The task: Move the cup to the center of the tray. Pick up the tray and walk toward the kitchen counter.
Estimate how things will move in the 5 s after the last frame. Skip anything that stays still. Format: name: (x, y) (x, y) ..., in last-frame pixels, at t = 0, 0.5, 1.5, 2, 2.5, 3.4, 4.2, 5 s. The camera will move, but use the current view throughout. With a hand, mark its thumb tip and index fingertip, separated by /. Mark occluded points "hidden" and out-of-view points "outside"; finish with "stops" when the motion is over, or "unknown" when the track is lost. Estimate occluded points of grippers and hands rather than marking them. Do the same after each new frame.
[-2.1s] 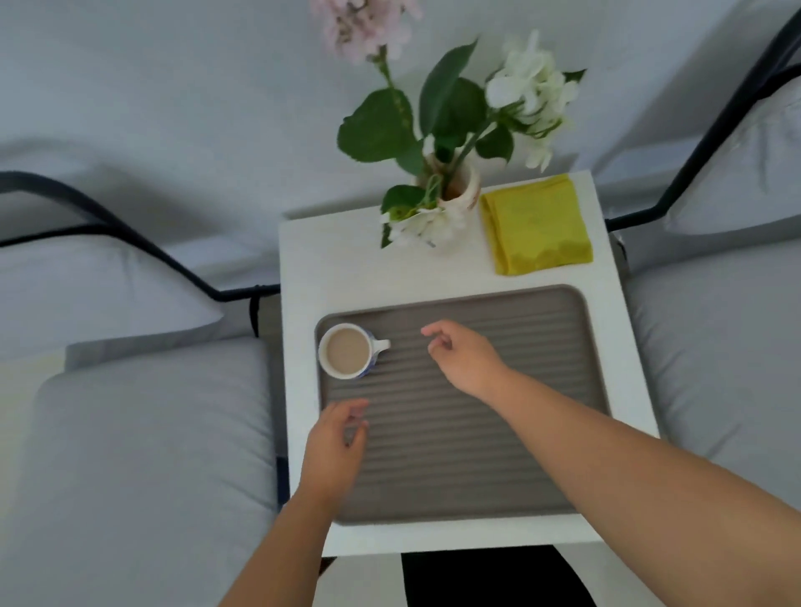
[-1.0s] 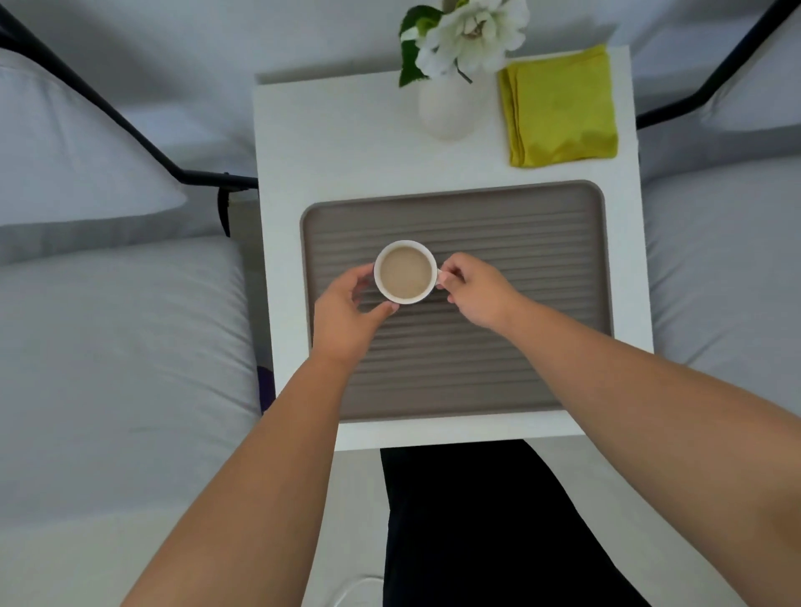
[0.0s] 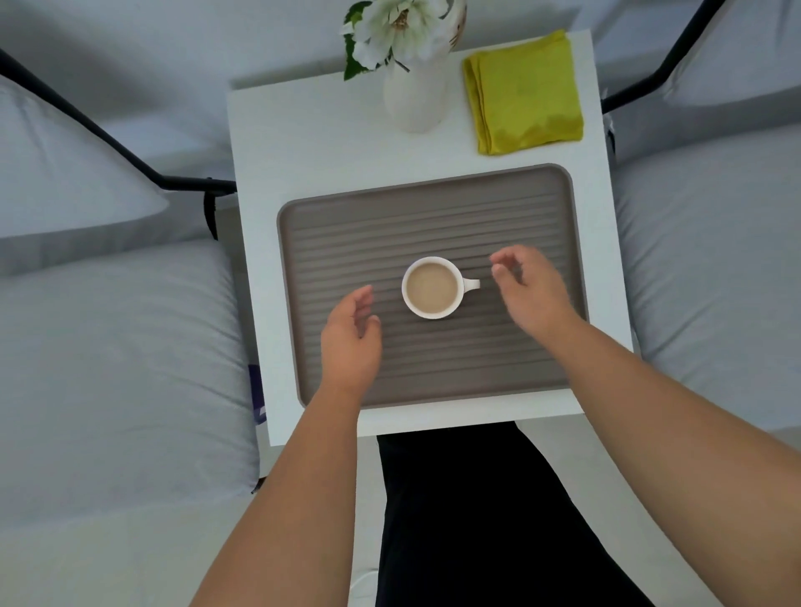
blue and white cup of coffee: (433, 288) (433, 288) (385, 295) (225, 354) outside hidden hidden hidden
gray ribbed tray: (434, 288) (434, 288) (393, 305) (270, 386) outside hidden hidden hidden
left hand: (370, 320)/(370, 289) (303, 331)/(283, 308) (223, 355)/(204, 338) outside outside unknown
right hand: (498, 266)/(490, 263) (571, 302)/(580, 274) (576, 267)/(579, 248) (549, 235)/(541, 204) outside unknown

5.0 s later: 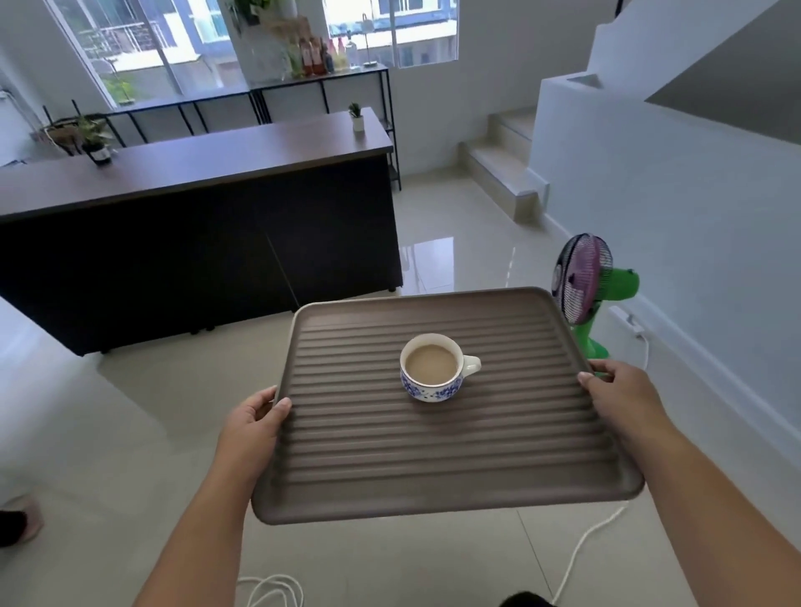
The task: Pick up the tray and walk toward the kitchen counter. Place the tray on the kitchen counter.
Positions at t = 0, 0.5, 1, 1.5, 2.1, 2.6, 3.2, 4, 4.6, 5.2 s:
blue and white cup of coffee: (432, 368) (383, 252) (335, 193) (303, 158) (300, 146) (299, 139) (299, 135) (299, 135) (297, 131) (293, 128)
gray ribbed tray: (438, 402) (389, 257) (338, 193) (302, 158) (299, 143) (296, 138) stops
left hand: (287, 401)/(291, 388) (288, 282)/(291, 273) (261, 215)/(261, 208) (238, 169)/(240, 164) (245, 152)/(246, 152) (247, 144)/(248, 148) (249, 142)/(251, 146) (252, 138)/(244, 133) (294, 129)/(286, 118) (291, 127)/(286, 121)
right hand: (579, 377)/(578, 368) (472, 239)/(470, 237) (403, 178)/(401, 177) (360, 150)/(359, 151) (348, 136)/(351, 137) (344, 131)/(346, 134) (342, 127)/(344, 131) (339, 124)/(343, 118) (306, 122)/(304, 122) (303, 123)/(301, 123)

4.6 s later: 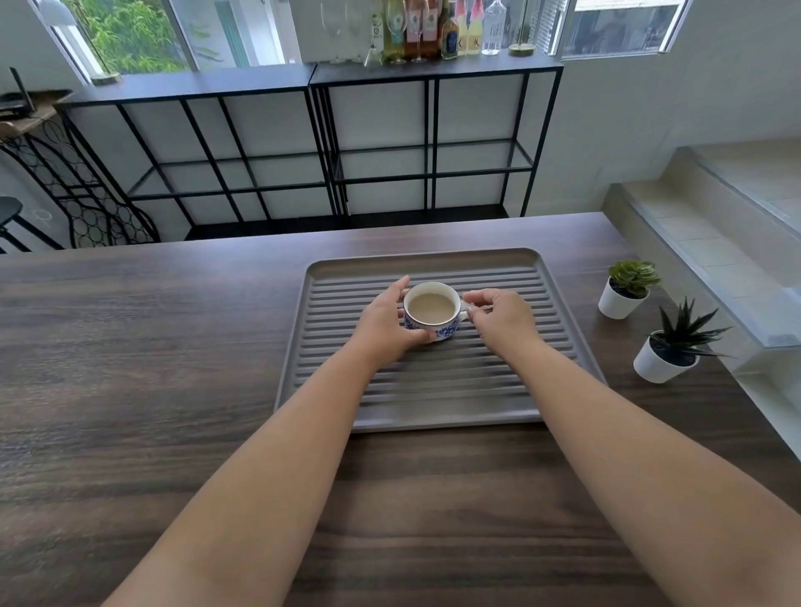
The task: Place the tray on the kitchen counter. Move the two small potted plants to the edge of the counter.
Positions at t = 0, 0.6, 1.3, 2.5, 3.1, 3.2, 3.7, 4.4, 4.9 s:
light green rosette succulent in white pot: (626, 289) (626, 289) (626, 289) (632, 286) (619, 269) (606, 251) (574, 206) (565, 206) (563, 207)
dark spiky succulent in white pot: (671, 349) (671, 349) (671, 349) (672, 346) (689, 312) (688, 288) (635, 212) (602, 200) (600, 202)
left hand: (437, 337)/(408, 278) (428, 330)/(407, 287) (495, 301)/(489, 264) (641, 324)/(611, 279) (643, 296)/(620, 271) (628, 276)/(605, 253) (594, 228)/(566, 208) (580, 226)/(559, 206) (579, 226)/(556, 207)
right hand: (470, 306)/(463, 298) (458, 302)/(450, 295) (583, 347)/(562, 323) (652, 376)/(672, 337) (661, 333)/(676, 310) (657, 309)/(673, 291) (617, 231)/(633, 213) (587, 217)/(605, 202) (585, 222)/(605, 205)

